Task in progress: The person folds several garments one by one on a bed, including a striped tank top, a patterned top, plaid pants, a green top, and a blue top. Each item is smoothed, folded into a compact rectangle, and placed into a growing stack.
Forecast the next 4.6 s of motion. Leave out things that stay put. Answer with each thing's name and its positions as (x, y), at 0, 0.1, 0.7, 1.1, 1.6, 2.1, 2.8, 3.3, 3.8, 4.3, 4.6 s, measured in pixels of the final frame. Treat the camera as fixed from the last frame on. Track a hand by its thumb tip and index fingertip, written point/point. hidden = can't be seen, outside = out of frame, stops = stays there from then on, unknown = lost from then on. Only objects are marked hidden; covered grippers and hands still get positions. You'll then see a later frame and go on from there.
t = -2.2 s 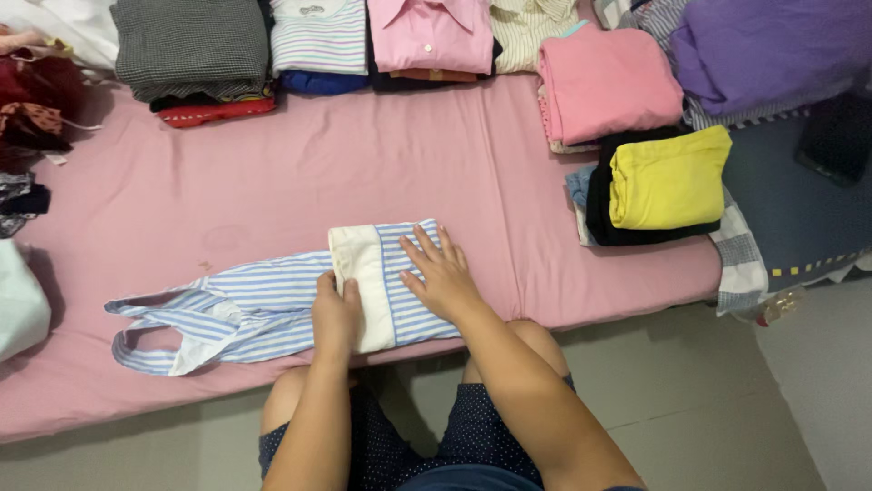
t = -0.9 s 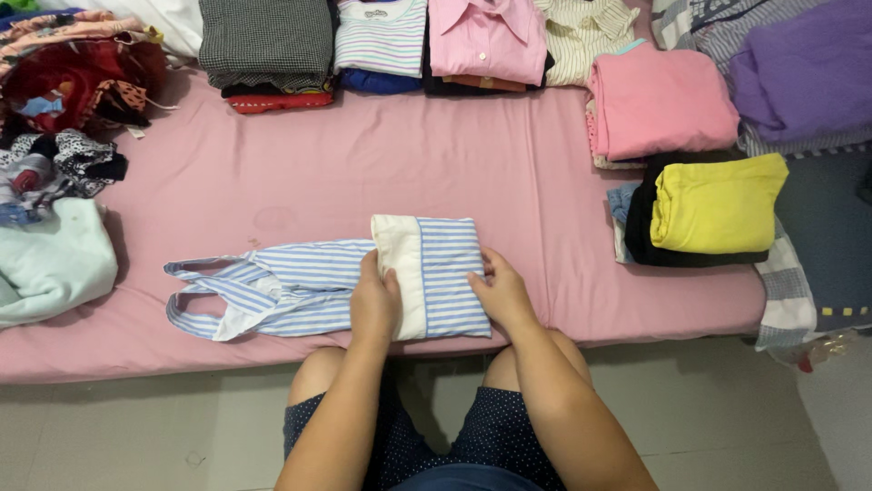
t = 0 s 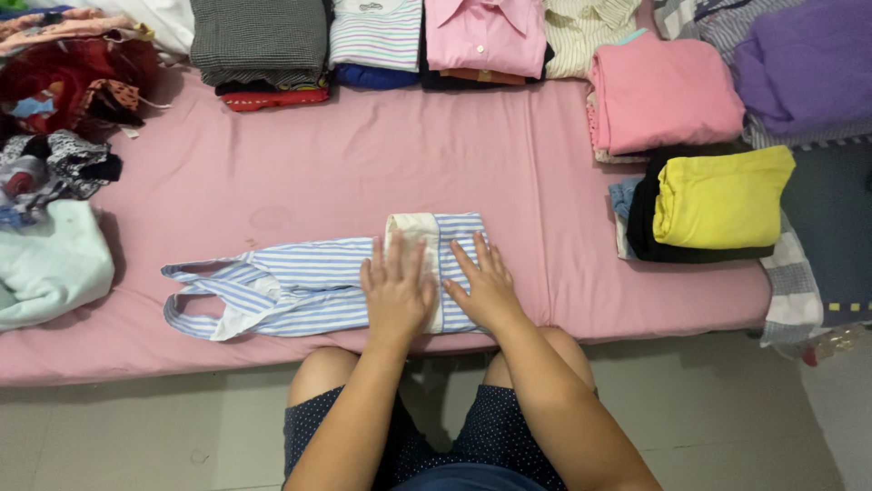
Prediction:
blue-and-white striped tank top: (341, 284) (342, 284) (403, 286) (367, 272) (323, 299) (328, 302) (400, 277) (410, 286) (413, 275) (411, 281) (410, 283)
left hand: (427, 278)/(413, 244) (431, 281)/(414, 249) (473, 284)/(463, 255) (345, 269)/(343, 256) (278, 296)/(277, 278) (278, 306)/(263, 306) (331, 267)/(337, 263) (370, 282)/(355, 270) (372, 266)/(356, 259) (359, 269)/(344, 277) (376, 304)/(358, 294)
right hand: (445, 285)/(454, 243) (457, 275)/(482, 234) (508, 291)/(531, 233) (346, 337)/(343, 282) (362, 302)/(365, 266) (380, 299)/(397, 281) (414, 357)/(400, 325) (449, 271)/(461, 262) (447, 258)/(457, 252) (457, 261)/(468, 256) (455, 290)/(461, 284)

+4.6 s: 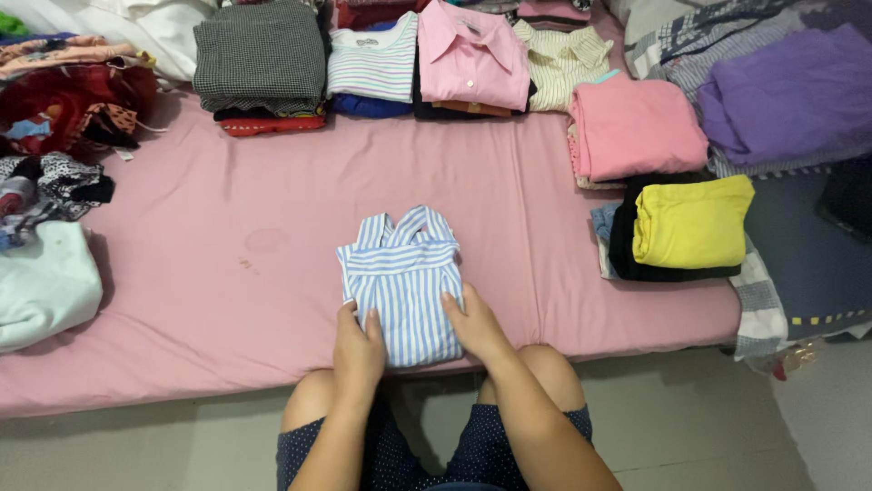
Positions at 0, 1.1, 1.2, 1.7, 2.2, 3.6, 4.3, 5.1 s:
blue-and-white striped tank top: (403, 291) (423, 283) (431, 273) (464, 210) outside outside outside outside
left hand: (371, 311)/(353, 302) (368, 286)/(375, 275) (373, 278)/(378, 262) (396, 243)/(410, 225) (429, 165)/(426, 170) (424, 182)/(417, 172) (423, 199)/(419, 188) (417, 198)/(413, 192)
right hand: (446, 297)/(451, 292) (462, 282)/(459, 264) (498, 285)/(471, 257) (492, 257)/(491, 230) (547, 31)/(538, 19) outside outside outside

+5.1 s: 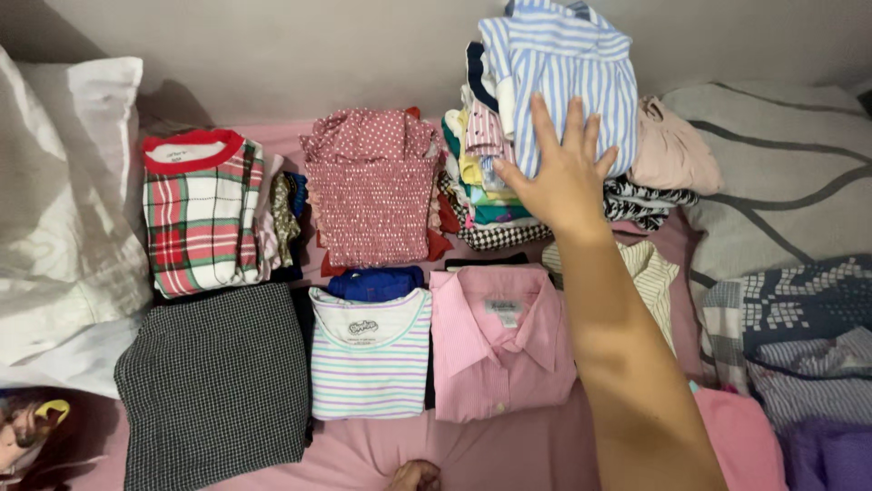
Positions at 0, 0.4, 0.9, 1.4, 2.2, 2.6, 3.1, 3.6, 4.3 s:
blue-and-white striped tank top: (565, 90) (593, 97) stops
left hand: (439, 467)/(434, 466) (431, 465)/(428, 457) outside/(437, 474) outside outside outside outside outside outside
right hand: (496, 171)/(538, 98) (496, 215)/(544, 145) (405, 477)/(408, 415) outside outside outside outside outside outside

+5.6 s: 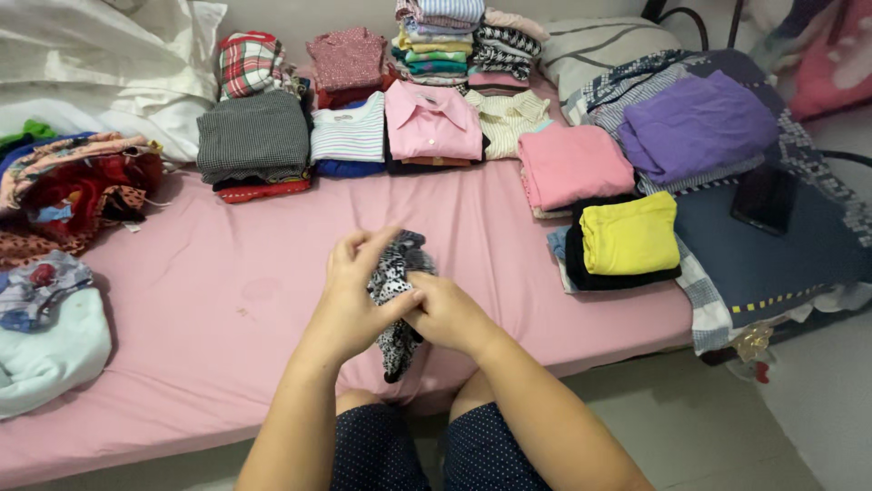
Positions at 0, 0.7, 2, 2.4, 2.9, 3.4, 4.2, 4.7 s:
black-and-white patterned garment: (398, 284) (336, 259) (396, 221) (412, 248) (399, 186) (388, 252) (384, 310) (367, 308)
left hand: (413, 298)/(392, 233) (330, 191)/(329, 168) (309, 213)/(275, 152) (404, 237)/(411, 203) (320, 142)/(305, 119) (293, 323)/(288, 306) (328, 320)/(308, 328) (313, 392)/(308, 360)
right hand: (402, 303)/(405, 291) (372, 290)/(358, 272) (521, 159)/(531, 132) (438, 255)/(439, 202) (539, 153)/(536, 133) (519, 314)/(504, 287) (464, 373)/(446, 358) (464, 348)/(445, 334)

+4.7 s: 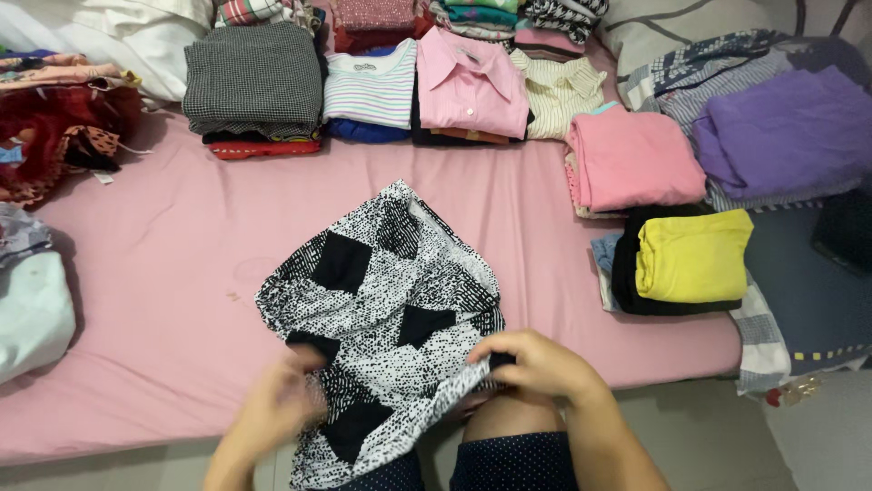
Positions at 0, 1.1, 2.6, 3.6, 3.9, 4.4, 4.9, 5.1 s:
black-and-white patterned garment: (386, 325) (357, 267) (351, 309) (405, 253) (408, 298) (413, 308) (396, 331) (396, 333)
left hand: (311, 398)/(308, 358) (264, 315)/(224, 305) (232, 311)/(206, 321) (296, 313)/(300, 287) (304, 376)/(326, 343) (335, 304)/(308, 294) (301, 295)/(285, 296) (298, 299)/(293, 306)
right hand: (491, 379)/(471, 360) (456, 231)/(463, 219) (423, 273)/(446, 245) (487, 287)/(486, 252) (483, 349)/(472, 325) (497, 366)/(483, 339) (481, 288)/(492, 279) (444, 288)/(463, 274)

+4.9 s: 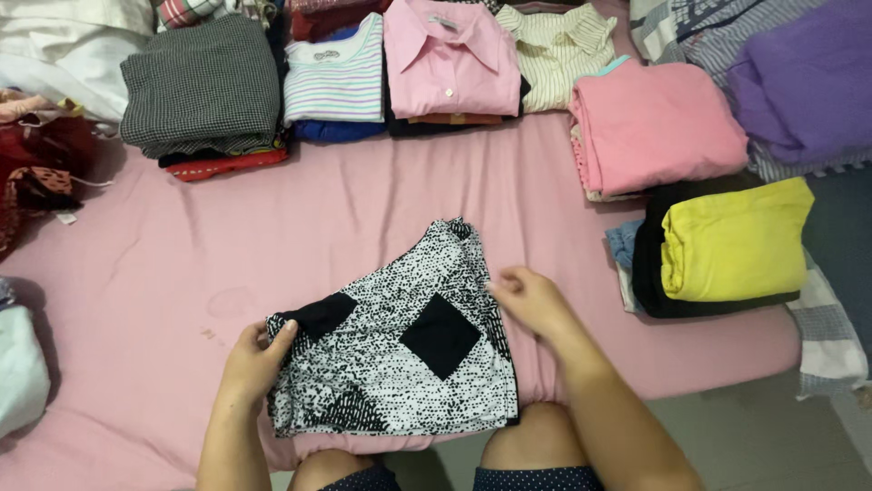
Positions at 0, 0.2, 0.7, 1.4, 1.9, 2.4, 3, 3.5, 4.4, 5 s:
black-and-white patterned garment: (402, 348) (403, 349) (378, 230) (390, 294) (387, 303) (385, 302) (382, 305) (342, 312) (324, 321) (320, 322)
left hand: (294, 323)/(281, 323) (293, 327)/(291, 332) (235, 290)/(225, 274) (340, 344)/(335, 322) (442, 315)/(432, 314) (428, 301)/(421, 286) (483, 346)/(444, 286) (338, 313)/(342, 306) (265, 316)/(269, 319) (266, 324)/(251, 312)
right hand: (490, 289)/(502, 274) (448, 293)/(469, 272) (488, 181)/(528, 125) (482, 298)/(493, 257) (477, 286)/(481, 270) (476, 273)/(484, 242) (465, 285)/(465, 281) (378, 336)/(361, 324) (375, 345)/(364, 308) (383, 352)/(376, 324)

